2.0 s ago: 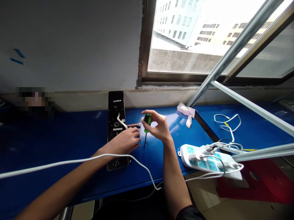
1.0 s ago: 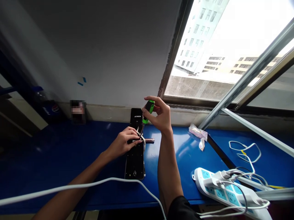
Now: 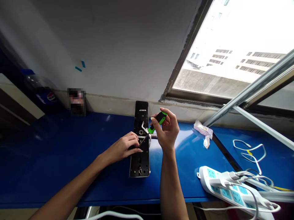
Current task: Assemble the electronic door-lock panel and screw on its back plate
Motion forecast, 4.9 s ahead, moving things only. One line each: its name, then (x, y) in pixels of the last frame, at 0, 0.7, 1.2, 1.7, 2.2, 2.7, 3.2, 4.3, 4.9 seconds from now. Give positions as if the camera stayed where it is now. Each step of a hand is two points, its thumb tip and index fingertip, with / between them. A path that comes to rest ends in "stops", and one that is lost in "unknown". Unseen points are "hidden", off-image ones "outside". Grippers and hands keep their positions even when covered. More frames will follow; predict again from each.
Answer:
green and black screwdriver: (153, 126) (151, 119) (143, 115) (140, 112) (140, 110) (139, 111) (140, 112) (140, 112) (136, 111)
small dark screw: (139, 146) (136, 139) (136, 127) hidden hidden hidden hidden hidden hidden
left hand: (141, 151)/(138, 150) (138, 141)/(135, 141) (136, 139)/(137, 130) (135, 137)/(136, 126) stops
right hand: (153, 119)/(160, 110) (150, 122)/(162, 102) (140, 119)/(145, 103) (137, 116)/(141, 102) (142, 108)/(139, 97) (142, 109)/(138, 97) (141, 110)/(141, 99) (140, 112)/(140, 100) (137, 113)/(132, 100)

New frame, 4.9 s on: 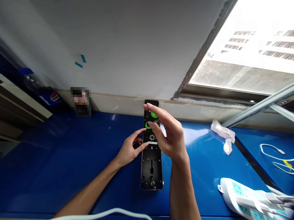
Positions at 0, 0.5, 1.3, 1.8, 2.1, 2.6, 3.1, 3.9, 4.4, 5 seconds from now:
green and black screwdriver: (151, 121) (151, 122) (150, 121) (154, 120) (150, 119) (156, 118) (195, 135) (202, 145) (214, 149) (215, 169)
small dark screw: hidden hidden hidden hidden hidden hidden (178, 162) (178, 162) (176, 163) (160, 172)
left hand: (148, 143)/(146, 129) (148, 143)/(146, 129) (148, 143)/(146, 129) (148, 143)/(147, 129) (148, 143)/(146, 129) (148, 143)/(146, 129) (154, 143)/(156, 137) (181, 164)/(181, 166) (181, 167)/(179, 167) (167, 183)/(165, 180)
right hand: (151, 122)/(146, 107) (150, 125)/(146, 109) (147, 125)/(145, 110) (152, 124)/(152, 104) (148, 122)/(147, 105) (149, 120)/(158, 103) (190, 131)/(207, 113) (197, 144)/(203, 131) (209, 144)/(223, 133) (208, 160)/(246, 152)

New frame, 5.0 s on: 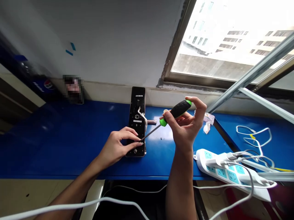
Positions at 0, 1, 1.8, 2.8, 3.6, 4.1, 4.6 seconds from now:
green and black screwdriver: (168, 118) (141, 108) (123, 118) (126, 120) (126, 117) (125, 120) (125, 122)
small dark screw: (140, 141) (132, 130) (125, 133) stops
left hand: (142, 144)/(142, 142) (132, 137)/(135, 126) (129, 136)/(129, 128) (130, 136)/(131, 124) stops
right hand: (165, 113)/(186, 101) (138, 110)/(150, 92) (123, 120)/(118, 106) (126, 120)/(119, 109) (132, 115)/(121, 103) (132, 117)/(124, 105) (127, 123)/(124, 108)

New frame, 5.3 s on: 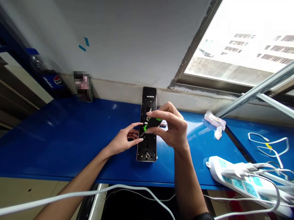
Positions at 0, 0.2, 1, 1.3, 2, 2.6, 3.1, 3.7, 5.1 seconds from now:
green and black screwdriver: (150, 125) (149, 122) (149, 122) (149, 124) (176, 116) (188, 119) (186, 119) (183, 120) (177, 113)
small dark screw: hidden hidden hidden hidden hidden (174, 142) (173, 142) (173, 143) (150, 131)
left hand: (143, 139)/(142, 124) (143, 139)/(142, 124) (143, 139)/(141, 124) (143, 139)/(141, 124) (144, 134)/(143, 117) (169, 143)/(171, 142) (168, 138)/(170, 139) (162, 136)/(167, 135) (152, 131)/(153, 131)
right hand: (147, 129)/(148, 112) (156, 121)/(149, 106) (151, 123)/(142, 108) (144, 126)/(142, 112) (170, 115)/(190, 97) (183, 114)/(190, 105) (182, 114)/(189, 104) (178, 116)/(184, 105) (176, 107)/(190, 99)

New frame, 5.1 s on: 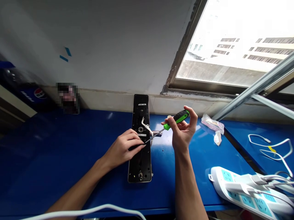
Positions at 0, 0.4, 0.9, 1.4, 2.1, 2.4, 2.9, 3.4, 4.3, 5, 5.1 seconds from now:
green and black screwdriver: (170, 123) (169, 123) (140, 109) (141, 109) (144, 111) (140, 112) (148, 118) (153, 121) (156, 124) (155, 125) (155, 122)
small dark screw: (144, 143) (144, 139) (137, 129) (136, 130) (136, 132) (136, 133) (146, 136) stops
left hand: (144, 145)/(145, 145) (144, 141)/(146, 140) (136, 133)/(137, 127) (135, 132)/(136, 128) (136, 133)/(136, 132) (137, 135)/(137, 135) (144, 144)/(146, 137) stops
right hand: (168, 117)/(183, 107) (163, 120)/(184, 105) (131, 112)/(136, 90) (132, 112)/(140, 90) (135, 113)/(147, 90) (131, 117)/(138, 92) (142, 124)/(143, 101) (146, 127)/(150, 105) (151, 126)/(154, 108) (157, 122)/(155, 110) (165, 119)/(156, 104)

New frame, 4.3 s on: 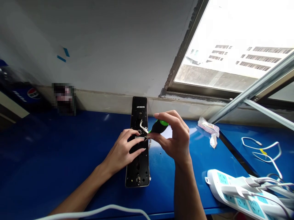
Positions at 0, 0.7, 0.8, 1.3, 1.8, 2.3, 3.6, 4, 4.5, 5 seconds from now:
left hand: (143, 148)/(145, 141) (143, 148)/(145, 140) (143, 148)/(145, 140) (143, 148)/(145, 140) (143, 148)/(145, 140) (143, 148)/(145, 140) (143, 147)/(145, 140) (143, 147)/(145, 140) (143, 146)/(143, 130) (144, 146)/(143, 129)
right hand: (150, 130)/(154, 113) (157, 127)/(155, 115) (164, 124)/(157, 110) (159, 127)/(160, 113) (158, 128)/(160, 115) (165, 126)/(159, 111) (153, 130)/(152, 115) (154, 133)/(151, 115) (154, 134)/(157, 112) (149, 138)/(147, 122)

